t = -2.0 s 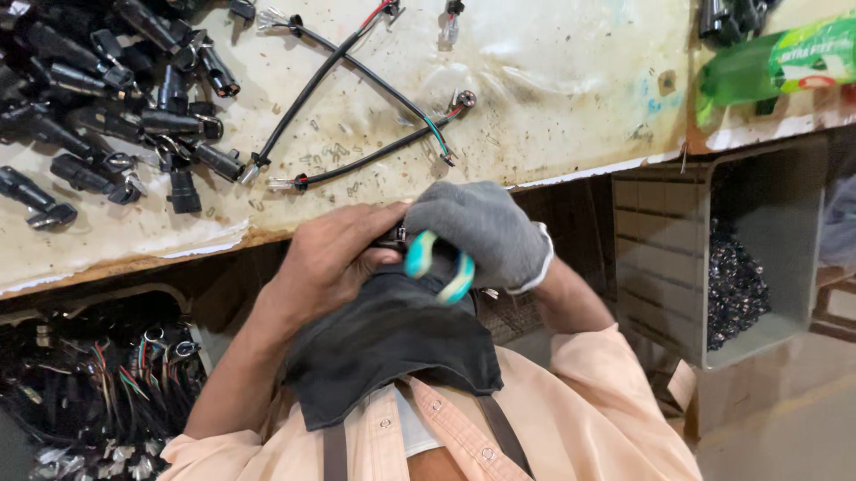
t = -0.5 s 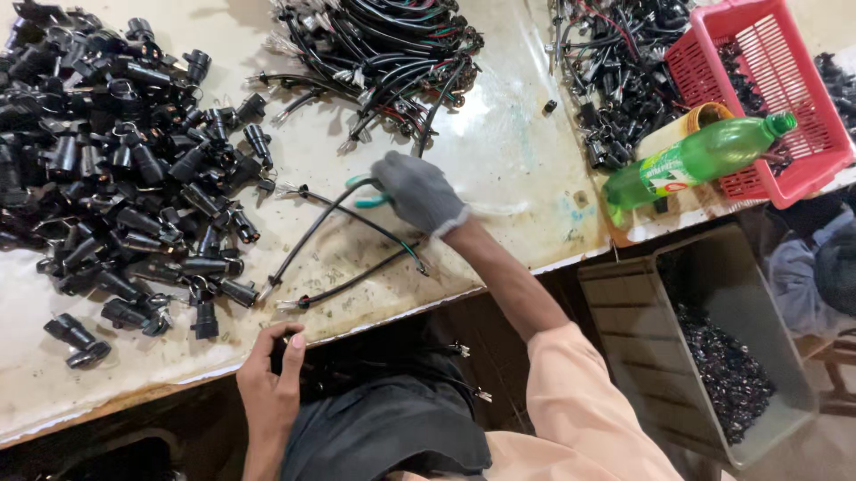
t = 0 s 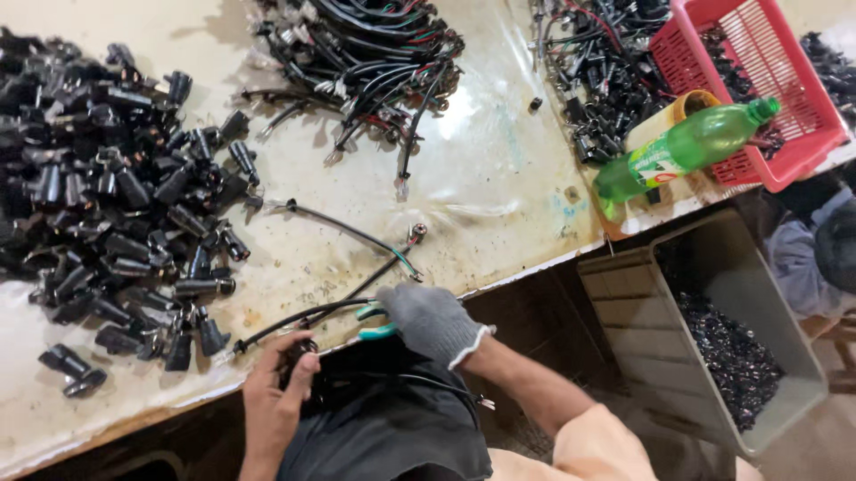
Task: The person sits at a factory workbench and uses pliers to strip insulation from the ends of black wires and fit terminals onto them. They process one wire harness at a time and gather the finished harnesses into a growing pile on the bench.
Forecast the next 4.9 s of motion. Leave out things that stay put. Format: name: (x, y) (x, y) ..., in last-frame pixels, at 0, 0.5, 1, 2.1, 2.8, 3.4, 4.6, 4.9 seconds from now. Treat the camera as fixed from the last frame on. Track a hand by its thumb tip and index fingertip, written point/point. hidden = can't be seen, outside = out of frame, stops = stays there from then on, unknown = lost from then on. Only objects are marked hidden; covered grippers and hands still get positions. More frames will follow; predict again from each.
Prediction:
teal-handled pliers: (380, 321) (387, 382) (464, 333) (422, 290) (419, 274) (398, 332) (410, 300) (398, 281)
black wire harness: (308, 314) (294, 333) (301, 346) hidden hidden hidden hidden hidden
black wire harness: (350, 230) (350, 230) (350, 230) (358, 230) (355, 226) (301, 283) hidden hidden
black wire harness: (370, 279) (370, 279) (370, 279) (370, 279) (370, 279) (370, 279) (340, 280) (335, 275)
black ignition switch body: (297, 358) (351, 374) (362, 379) hidden hidden hidden hidden hidden
black ignition switch body: (210, 334) (210, 334) (210, 334) (183, 336) (311, 347) (334, 361) hidden hidden
black ignition switch body: (243, 159) (243, 159) (243, 159) (243, 159) (243, 159) (243, 159) (261, 157) (353, 314)
left hand: (310, 357)/(308, 338) (376, 366)/(377, 348) (379, 379)/(379, 355) (199, 324)/(167, 320) (318, 350)/(318, 322) (356, 360)/(355, 344) (264, 158)/(251, 124) (355, 306)/(359, 288)
right hand: (395, 316)/(387, 300) (381, 368)/(379, 363) (426, 330)/(434, 328) (422, 284)/(422, 268) (410, 280)/(411, 262) (375, 327)/(380, 326) (418, 286)/(417, 275) (412, 281)/(405, 263)

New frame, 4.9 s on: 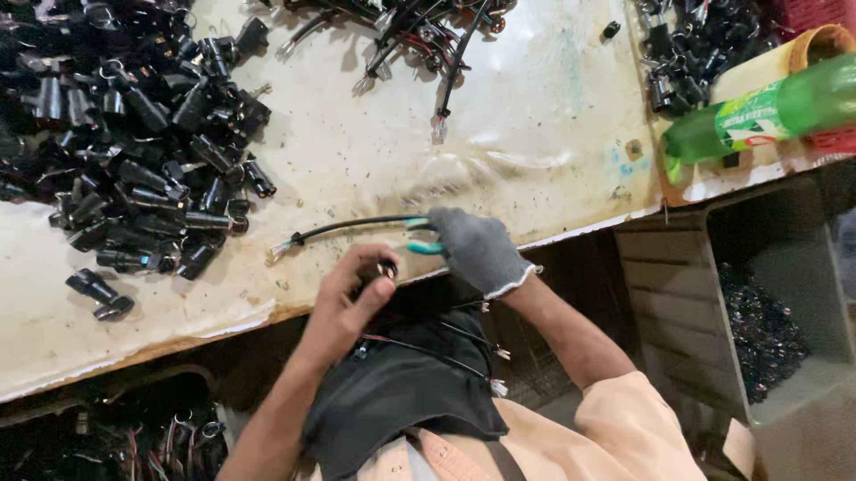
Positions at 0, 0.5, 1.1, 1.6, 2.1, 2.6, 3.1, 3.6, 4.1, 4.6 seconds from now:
teal-handled pliers: (428, 235) (426, 291) (456, 209) (469, 99) (526, 217) (439, 265) (451, 239) (415, 247) (408, 332) (495, 268)
black wire harness: (361, 222) (338, 240) (398, 245) hidden hidden hidden hidden hidden hidden hidden
black wire harness: (457, 60) (457, 60) (457, 60) (434, 101) (393, 204) (382, 175) (373, 172) (369, 150) (383, 216) (401, 225)
black ignition switch body: (379, 271) (385, 308) hidden hidden hidden hidden hidden hidden hidden hidden
black ignition switch body: (95, 290) (95, 290) (95, 290) (116, 297) (114, 280) (347, 314) (363, 301) (377, 295) (372, 318) (392, 318)
left hand: (382, 267)/(387, 244) (401, 308)/(396, 293) (413, 343)/(408, 292) (154, 289)/(111, 270) (138, 280)/(108, 262) (347, 324)/(351, 290) (369, 312)/(375, 287) (381, 304)/(387, 283) (390, 311)/(388, 292) (405, 321)/(404, 295)
right hand: (443, 236)/(438, 216) (415, 289)/(418, 283) (441, 198)/(438, 177) (440, 86)/(470, 52) (510, 211)/(506, 181) (450, 243)/(443, 228) (449, 231)/(448, 209) (428, 237)/(423, 223) (402, 326)/(390, 307) (439, 282)/(452, 270)

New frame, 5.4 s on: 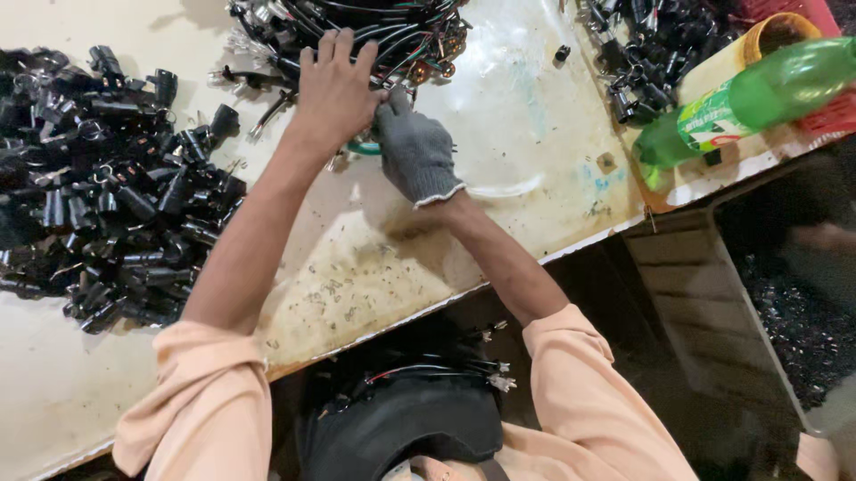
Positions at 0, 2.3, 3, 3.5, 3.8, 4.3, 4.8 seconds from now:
teal-handled pliers: (368, 142) (354, 249) (354, 304) (390, 348) (365, 409) (475, 334) (503, 352)
bunch of black wire harnesses: (364, 88) (303, 255) (297, 246) stops
black wire harness: hidden hidden (290, 280) (295, 289) (297, 299) (301, 323) (304, 334)
black ignition switch body: hidden hidden (326, 362) (343, 362) (339, 370) (357, 388) (351, 388)
right hand: (371, 117)/(372, 105) (375, 247)/(359, 227) (368, 298)/(358, 280) (367, 340)/(370, 335) (363, 385)/(352, 372) (401, 351)/(408, 333) (406, 332)/(409, 312)

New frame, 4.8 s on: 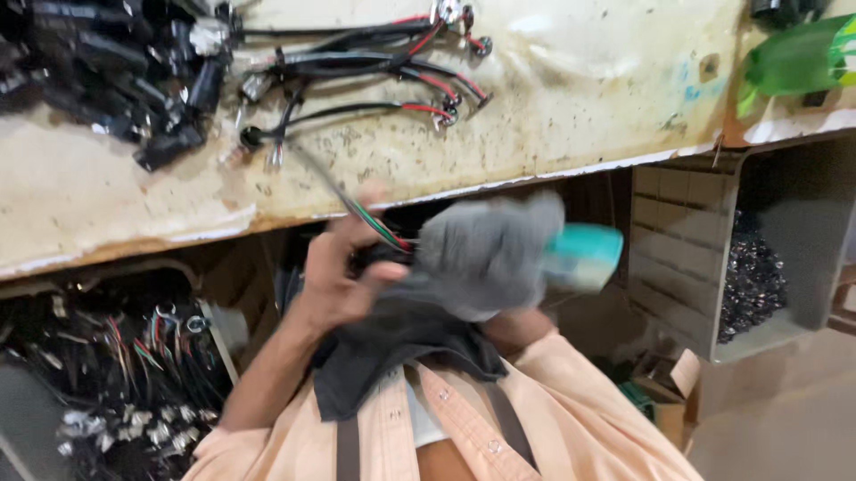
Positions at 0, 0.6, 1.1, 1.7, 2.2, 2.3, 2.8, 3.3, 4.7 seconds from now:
teal-handled pliers: (572, 257) (413, 161) (409, 145) (409, 147) (425, 147) (422, 175) (407, 216) (487, 226) (409, 187)
black wire harness: (354, 108) (338, 141) (304, 139) (314, 130) (307, 143) (296, 156) (278, 181) (266, 220) hidden
black wire harness: hidden hidden (402, 57) (430, 59) (404, 91) (404, 91) (404, 91) (404, 91) (290, 201)
black wire harness: hidden hidden hidden (426, 80) (336, 128) stops
black ignition switch body: hidden hidden hidden (351, 183) (340, 246) (336, 231) (351, 229) (336, 243) hidden
left hand: (394, 263)/(391, 203) (217, 94)/(173, 81) (387, 169)/(385, 136) (360, 199)/(344, 166) (364, 234)/(368, 234) (354, 225)/(364, 223) (367, 219)/(369, 206) (344, 235)/(353, 211) (147, 160)/(91, 136)
right hand: (457, 209)/(463, 185) (444, 164)/(438, 127) (410, 155)/(423, 110) (397, 155)/(422, 123) (407, 167)/(407, 131) (389, 199)/(386, 168) (372, 216)/(368, 204) (390, 240)/(402, 222) (434, 181)/(409, 158)

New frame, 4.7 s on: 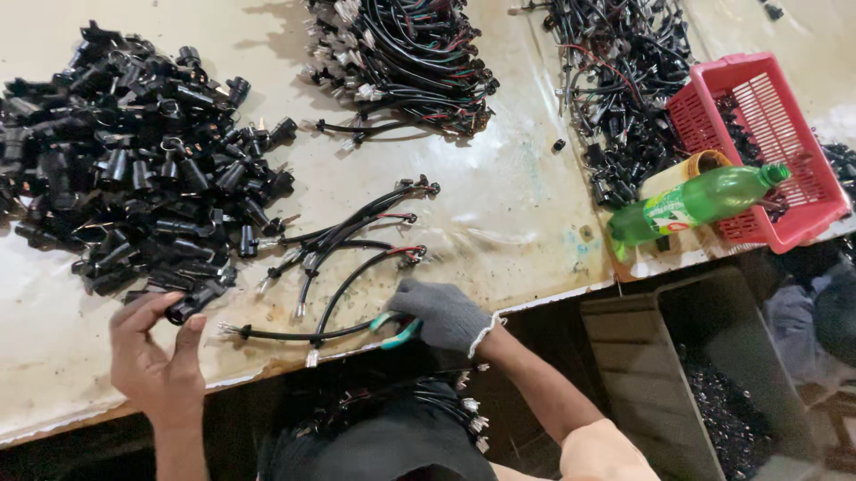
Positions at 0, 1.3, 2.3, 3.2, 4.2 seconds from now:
teal-handled pliers: (396, 330) (435, 326) (425, 259) (406, 309) (451, 332)
black wire harness: (310, 337) (277, 341) hidden hidden hidden
black wire harness: (350, 279) (350, 279) (355, 274) (351, 287) (287, 345)
black ignition switch body: (187, 306) (357, 366) hidden hidden hidden
black ignition switch body: hidden hidden hidden (333, 321) (351, 377)
left hand: (212, 314)/(180, 300) (369, 365)/(371, 349) (358, 393)/(369, 362) (338, 328)/(331, 304) (367, 376)/(366, 356)
right hand: (415, 324)/(394, 308) (392, 335)/(400, 327) (433, 259)/(423, 242) (416, 309)/(413, 288) (403, 345)/(415, 337)

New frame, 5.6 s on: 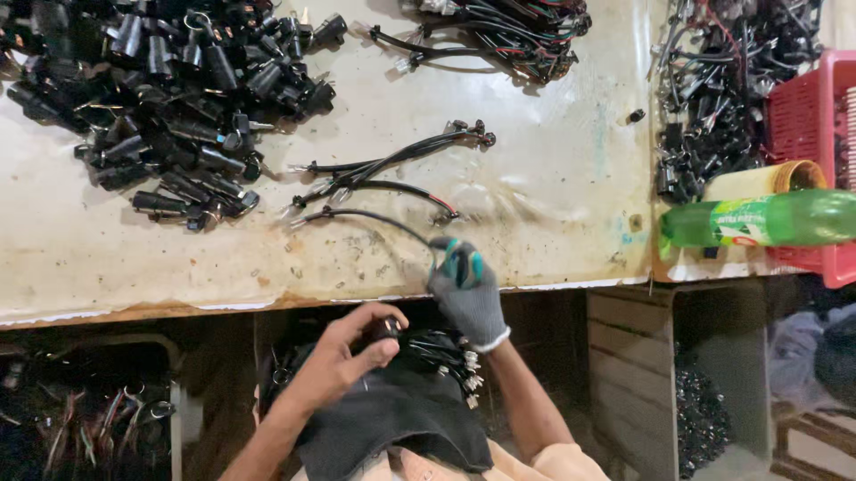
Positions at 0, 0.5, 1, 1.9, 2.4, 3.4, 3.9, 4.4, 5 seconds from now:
teal-handled pliers: (461, 267) (431, 308) (420, 286) (533, 344) (422, 254) (422, 252) (421, 255) (433, 248) (436, 302)
black wire harness: (381, 219) (365, 225) (349, 224) (368, 268) hidden hidden hidden hidden hidden
black wire harness: (391, 186) (391, 186) (391, 186) (391, 186) (369, 197) (365, 199) (371, 196) (378, 202) (366, 231)
black ignition switch body: (383, 331) (375, 323) (378, 316) (395, 347) hidden hidden hidden hidden hidden
black ignition switch body: hidden hidden hidden hidden hidden hidden hidden (337, 114) (357, 342)
left hand: (392, 331)/(401, 306) (389, 320)/(394, 308) (393, 314)/(396, 308) (400, 348)/(388, 281) outside outside (406, 289)/(427, 246) (365, 111)/(357, 76) (360, 349)/(372, 324)
right hand: (431, 278)/(433, 247) (396, 317)/(398, 307) (394, 315)/(395, 305) (497, 332)/(499, 332) (425, 245)/(427, 231) (424, 242)/(429, 231) (423, 247)/(430, 237) (425, 252)/(435, 230) (409, 304)/(408, 303)

